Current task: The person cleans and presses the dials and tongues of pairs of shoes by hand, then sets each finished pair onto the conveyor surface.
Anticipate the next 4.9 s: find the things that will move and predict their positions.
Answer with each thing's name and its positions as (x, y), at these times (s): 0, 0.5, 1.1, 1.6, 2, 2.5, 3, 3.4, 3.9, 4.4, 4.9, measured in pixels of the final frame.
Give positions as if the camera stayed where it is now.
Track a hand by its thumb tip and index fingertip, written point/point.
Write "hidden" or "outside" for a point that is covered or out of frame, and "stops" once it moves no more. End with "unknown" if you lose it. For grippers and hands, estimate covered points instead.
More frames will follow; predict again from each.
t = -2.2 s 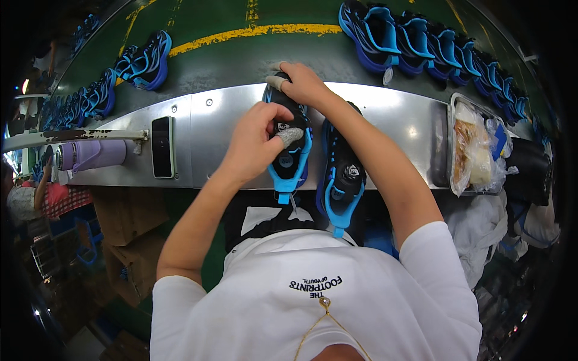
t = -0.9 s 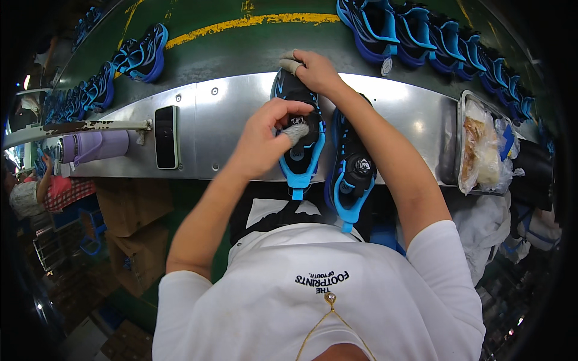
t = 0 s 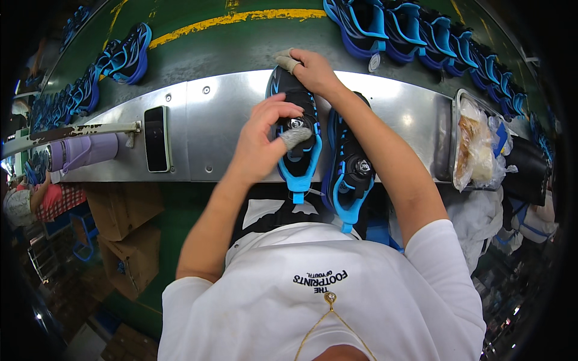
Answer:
black and blue sneaker: (295, 131) (295, 131) (297, 131) (298, 128) (300, 129) (298, 129) (295, 135) (301, 126) (232, 65) (180, 28) (180, 28)
black and blue sneaker: (350, 162) (350, 162) (350, 162) (350, 162) (350, 162) (350, 162) (350, 162) (351, 158) (268, 69) (218, 30) (218, 30)
black and blue sneaker: (356, 24) (356, 24) (356, 24) (356, 24) (356, 24) (356, 24) (356, 24) (356, 24) (356, 24) (309, 8) (287, 104)
black and blue sneaker: (402, 31) (402, 31) (402, 31) (402, 31) (402, 31) (402, 31) (402, 31) (402, 31) (402, 31) (357, 6) (339, 129)
left hand: (301, 136)/(297, 118) (296, 142)/(308, 130) (295, 136)/(307, 121) (300, 129)/(294, 118) (285, 138)/(294, 114) (293, 133)/(303, 119) (281, 139)/(289, 108) (331, 220)/(342, 192) (231, 43)/(230, 55) (325, 35)/(327, 14) (292, 164)/(293, 152)
right hand: (278, 61)/(278, 59) (279, 59)/(282, 62) (282, 62)/(286, 61) (295, 149)/(291, 107) (303, 152)/(290, 100) (302, 151)/(293, 98) (304, 149)/(294, 99) (365, 122)/(365, 105) (380, 99)/(375, 89) (362, 35)/(359, 22) (346, 185)/(337, 168)

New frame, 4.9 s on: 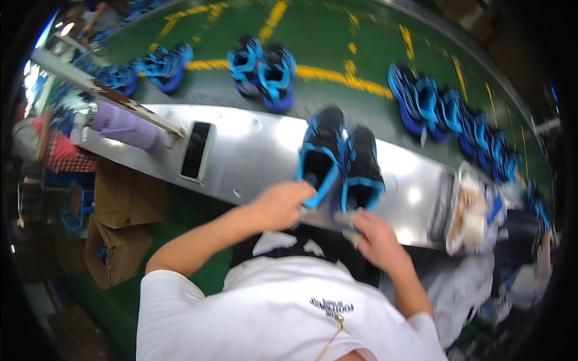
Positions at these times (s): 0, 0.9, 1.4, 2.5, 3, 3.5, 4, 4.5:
black and blue sneaker: (321, 155) (330, 166) (337, 168) (341, 172) (342, 170) (348, 167) stops
black and blue sneaker: (361, 171) (376, 186) (376, 190) (380, 195) stops
left hand: (308, 208)/(311, 199) (322, 173)/(342, 164) (330, 184)/(343, 172) (338, 178)/(355, 170) (339, 172)/(357, 156) (356, 195)/(365, 185) (371, 208)/(377, 208) (372, 209)/(378, 205)
right hand: (350, 235)/(346, 219) (367, 191)/(368, 167) (352, 208)/(361, 183) (374, 195)/(374, 181) (370, 205)/(368, 183) (376, 201)/(374, 175) (382, 195)/(382, 172) (378, 199)/(379, 173)

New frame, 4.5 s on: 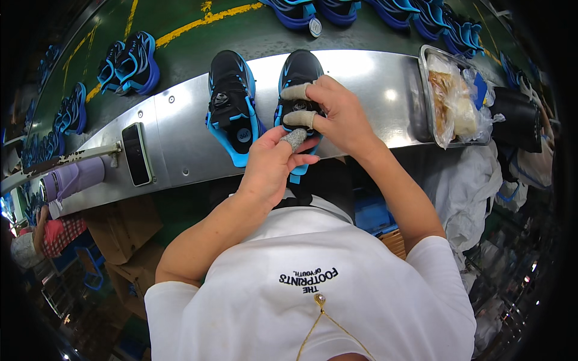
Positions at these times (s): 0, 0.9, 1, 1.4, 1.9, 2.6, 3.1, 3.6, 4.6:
black and blue sneaker: (233, 106) (233, 106) (233, 106) (233, 106) (246, 104) (250, 105) (253, 105) (256, 105) (163, 60)
black and blue sneaker: (299, 110) (299, 109) (301, 110) (301, 114) (301, 114) (301, 114) (301, 114) (301, 114) (204, 49)
left hand: (297, 135)/(308, 125) (301, 135)/(311, 127) (299, 138)/(311, 130) (285, 142)/(295, 142) (243, 112)/(243, 81) (248, 111)/(251, 82) (263, 114)/(254, 84) (263, 111)/(255, 89) (197, 74)/(197, 60)
right hand: (299, 120)/(284, 89) (297, 119)/(285, 89) (296, 118)/(288, 87) (308, 101)/(305, 72) (285, 53)/(276, 45) (265, 58)/(259, 52) (259, 64)/(252, 57) (260, 66)/(252, 58) (325, 21)/(318, 16)

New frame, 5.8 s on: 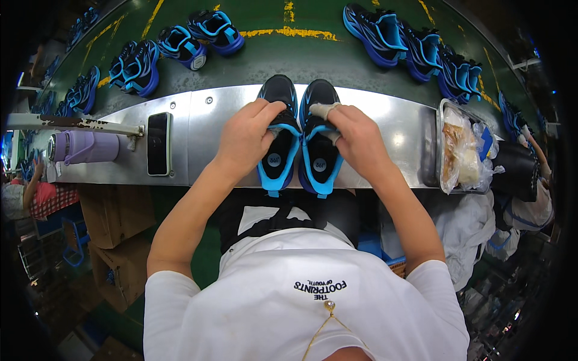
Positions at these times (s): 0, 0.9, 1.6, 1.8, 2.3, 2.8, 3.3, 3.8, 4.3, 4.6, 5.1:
black and blue sneaker: (278, 134) (297, 116) (290, 126) (288, 129) (289, 128) (286, 130) (287, 128) (287, 128) (287, 128) (291, 129) (291, 131)
black and blue sneaker: (321, 137) (337, 134) (332, 143) (332, 147) (333, 148) (328, 148) (332, 147) (334, 146) (333, 146) (333, 152) (333, 152)
left hand: (274, 133)/(285, 110) (281, 153)/(289, 119) (274, 137)/(289, 121) (275, 136)/(289, 115) (288, 135)/(299, 109) (284, 125)/(294, 109) (332, 169)/(341, 170) (334, 172)/(343, 173) (336, 170)/(344, 170) (292, 119)/(296, 99) (296, 140)/(302, 122)
right hand: (329, 136)/(319, 109) (299, 181)/(316, 135) (319, 160)/(315, 149) (314, 160)/(312, 149) (332, 167)/(320, 138) (330, 162)/(324, 137) (332, 157)/(324, 129) (336, 159)/(329, 133) (334, 164)/(326, 140) (339, 139)/(340, 108) (330, 112)/(325, 97)

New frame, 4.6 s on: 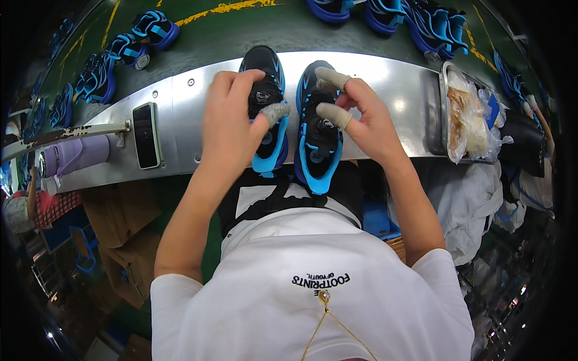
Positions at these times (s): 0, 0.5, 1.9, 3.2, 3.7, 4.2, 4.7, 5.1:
black and blue sneaker: (265, 108) (265, 110) (258, 112) (152, 29) stops
black and blue sneaker: (319, 126) (319, 126) (319, 126) (193, 15) (188, 25) stops
black and blue sneaker: (330, 8) (330, 8) (330, 8) (330, 8) (267, 39) (257, 105) (265, 108) (272, 113)
black and blue sneaker: (384, 14) (384, 14) (384, 14) outside (326, 48) (313, 99) (318, 104) (327, 109)
left hand: (261, 98)/(262, 74) (270, 121)/(275, 98) (253, 138)/(268, 134) outside (278, 119)/(279, 108) (258, 108)/(255, 80) (269, 117)/(274, 90) (273, 108)/(275, 84)
right hand: (321, 114)/(320, 77) (308, 82)/(301, 66) (266, 119)/(243, 95) (360, 11)/outside (346, 119)/(329, 104) (339, 94)/(322, 66) (339, 101)/(321, 74) (331, 93)/(330, 76)

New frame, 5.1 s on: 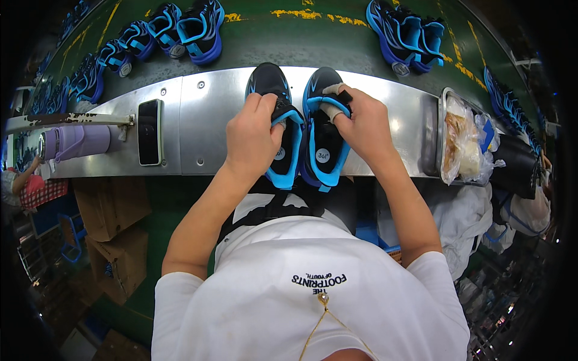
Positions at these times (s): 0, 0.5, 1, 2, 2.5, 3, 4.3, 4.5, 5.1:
black and blue sneaker: (275, 125) (279, 127) (286, 127) (286, 124) (287, 126) (287, 125) (292, 125) (297, 121) (297, 121)
black and blue sneaker: (326, 126) (327, 130) (335, 134) (339, 141) (342, 144) (339, 137) (350, 144) (352, 143) (355, 134)
left hand: (272, 122)/(276, 99) (273, 130)/(287, 102) (276, 149)/(301, 128) (308, 159)/(301, 109) (302, 142)/(293, 102) (290, 130)/(300, 118) (290, 123)/(298, 103) (324, 169)/(330, 163) (336, 157)/(348, 154)
right hand: (329, 112)/(331, 96) (338, 124)/(329, 100) (323, 157)/(324, 127) (331, 163)/(329, 153) (332, 165)/(326, 139) (343, 136)/(330, 119) (337, 151)/(327, 125) (343, 145)/(333, 116) (343, 137)/(333, 112)

